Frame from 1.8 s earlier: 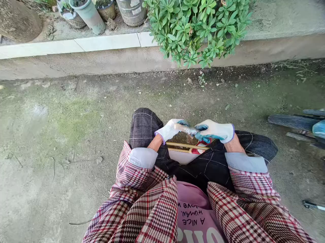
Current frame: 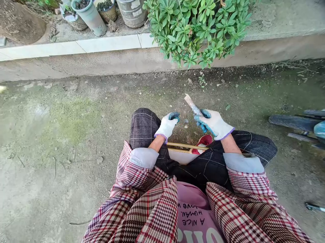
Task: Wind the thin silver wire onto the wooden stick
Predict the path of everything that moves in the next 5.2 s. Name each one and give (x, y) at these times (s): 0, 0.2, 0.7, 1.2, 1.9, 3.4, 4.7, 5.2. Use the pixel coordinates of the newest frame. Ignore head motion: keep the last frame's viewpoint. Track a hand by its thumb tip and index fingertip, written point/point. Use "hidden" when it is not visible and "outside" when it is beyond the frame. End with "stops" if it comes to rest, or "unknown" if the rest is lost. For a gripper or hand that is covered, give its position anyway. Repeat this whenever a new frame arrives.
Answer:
flat wooden stick with wire coil: (197, 111) (201, 107) (217, 106) (211, 107) (228, 109) (200, 104) (191, 132) (191, 132)
thin round stick spool of wire: (186, 123) (187, 125) (189, 130) (191, 123) (174, 117) hidden hidden hidden
thin silver wire: hidden hidden (203, 122) (200, 119) (196, 114) hidden hidden hidden
left hand: (177, 120)/(179, 114) (180, 125)/(180, 113) (186, 129)/(187, 127) (192, 127)/(191, 112) (181, 112)/(180, 111) unknown
right hand: (194, 117)/(196, 117) (198, 115)/(197, 113) (215, 115)/(208, 118) (208, 118)/(205, 121) (222, 123)/(216, 124) (196, 113)/(199, 116) (199, 135)/(200, 136) (198, 135)/(199, 135)

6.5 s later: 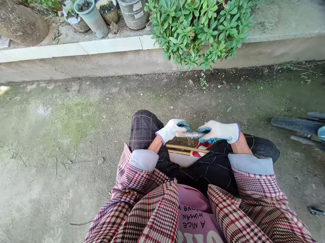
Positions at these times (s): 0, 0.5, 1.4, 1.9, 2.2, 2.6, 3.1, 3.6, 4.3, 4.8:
flat wooden stick with wire coil: (192, 135) (193, 124) (190, 133) (193, 116) (191, 132) (192, 120) (191, 133) (192, 117) (191, 131) (203, 109)
right hand: (199, 141)/(203, 140) (198, 129)/(201, 129) (196, 137)/(198, 137) (194, 123)/(196, 123) (196, 138)/(198, 137) (195, 127)/(199, 128) (196, 141)/(198, 138) (194, 126)/(196, 126) (195, 136)/(197, 135) (201, 118)/(201, 117)

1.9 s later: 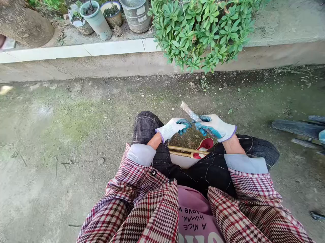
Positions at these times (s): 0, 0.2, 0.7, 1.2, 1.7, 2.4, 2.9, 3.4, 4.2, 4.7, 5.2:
flat wooden stick with wire coil: (194, 117) (192, 134) (193, 121) (192, 134) (193, 119) (192, 133) (204, 111) (191, 136) (189, 139) (192, 119) (191, 137)
thin round stick spool of wire: hidden hidden hidden (177, 138) (177, 137) (176, 134) (180, 134) (184, 132) hidden hidden hidden
left hand: (187, 126)/(190, 127) (186, 128)/(185, 129) (185, 129)/(190, 129) (186, 127)/(185, 128) (186, 129)/(190, 128) (184, 128)/(183, 131) (185, 128)/(189, 128) (183, 128)/(182, 131) (184, 127)/(185, 129) (185, 127)/(190, 127) (186, 129)/(187, 130)
right hand: (196, 125)/(197, 125) (197, 140)/(199, 138) (196, 128)/(200, 129) (197, 142)/(199, 140) (195, 127)/(198, 128) (196, 137)/(198, 136) (202, 120)/(202, 118) (197, 140)/(198, 139) (196, 145)/(198, 144) (194, 127)/(197, 128) (197, 144)/(200, 142)

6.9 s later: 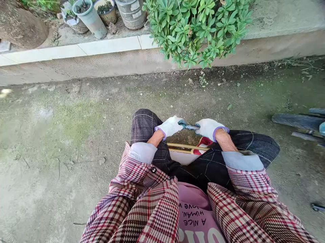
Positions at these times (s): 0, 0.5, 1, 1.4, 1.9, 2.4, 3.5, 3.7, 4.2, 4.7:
flat wooden stick with wire coil: (190, 127) (194, 114) (201, 108) (209, 107) (212, 107) (273, 124) (267, 84) (217, 94) (206, 100) (189, 138)
thin round stick spool of wire: hidden hidden (187, 123) (192, 128) (198, 136) (177, 117) (193, 116) (204, 119) (191, 116) (189, 119)
thin silver wire: hidden hidden hidden hidden hidden (206, 121) (219, 123) (210, 118) (196, 111) (189, 131)
left hand: (182, 126)/(186, 126) (182, 119)/(187, 115) (186, 127)/(188, 112) (191, 132)/(190, 126) (198, 142)/(197, 138) (186, 115)/(184, 112) (167, 99)/(167, 92) (199, 111)/(201, 97) (191, 121)/(193, 121) (185, 126)/(187, 127)
right hand: (195, 132)/(196, 132) (192, 120)/(194, 121) (199, 118)/(197, 116) (208, 117)/(204, 116) (212, 119)/(206, 119) (261, 147)/(243, 143) (253, 100)/(246, 99) (214, 105)/(211, 106) (200, 107)/(204, 108) (197, 142)/(201, 140)

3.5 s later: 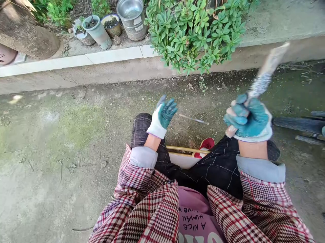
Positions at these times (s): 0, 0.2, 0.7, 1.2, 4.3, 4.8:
flat wooden stick with wire coil: (259, 88) (214, 98) (204, 104) (189, 141) (193, 126) (191, 129)
thin round stick spool of wire: (192, 119) (203, 122) (190, 119) (189, 122) hidden hidden
thin silver wire: (216, 125) (208, 121) (196, 114) (189, 135) hidden hidden
left hand: (167, 103)/(167, 97) (198, 114)/(200, 101) (190, 124)/(192, 124) (185, 129)/(187, 130) stops
right hand: (246, 103)/(241, 102) (211, 108)/(209, 109) (199, 110)/(203, 111) (198, 145)/(201, 143) (193, 133)/(195, 131) (194, 134)/(194, 134)

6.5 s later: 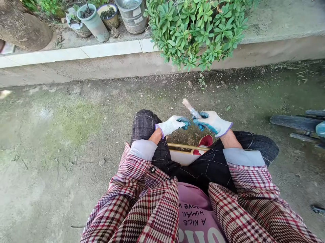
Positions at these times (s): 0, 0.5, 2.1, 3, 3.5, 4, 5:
flat wooden stick with wire coil: (195, 113) hidden (192, 117) (197, 111) (194, 114) (188, 114) (188, 116)
thin round stick spool of wire: hidden hidden (189, 138) (172, 118) (175, 115) (178, 124) (176, 118)
left hand: (186, 125)/(190, 125) (184, 128)/(185, 129) (187, 129)/(193, 122) (187, 124)/(189, 112) (183, 117)/(184, 112) (186, 113)/(184, 112) (191, 133)/(192, 137)

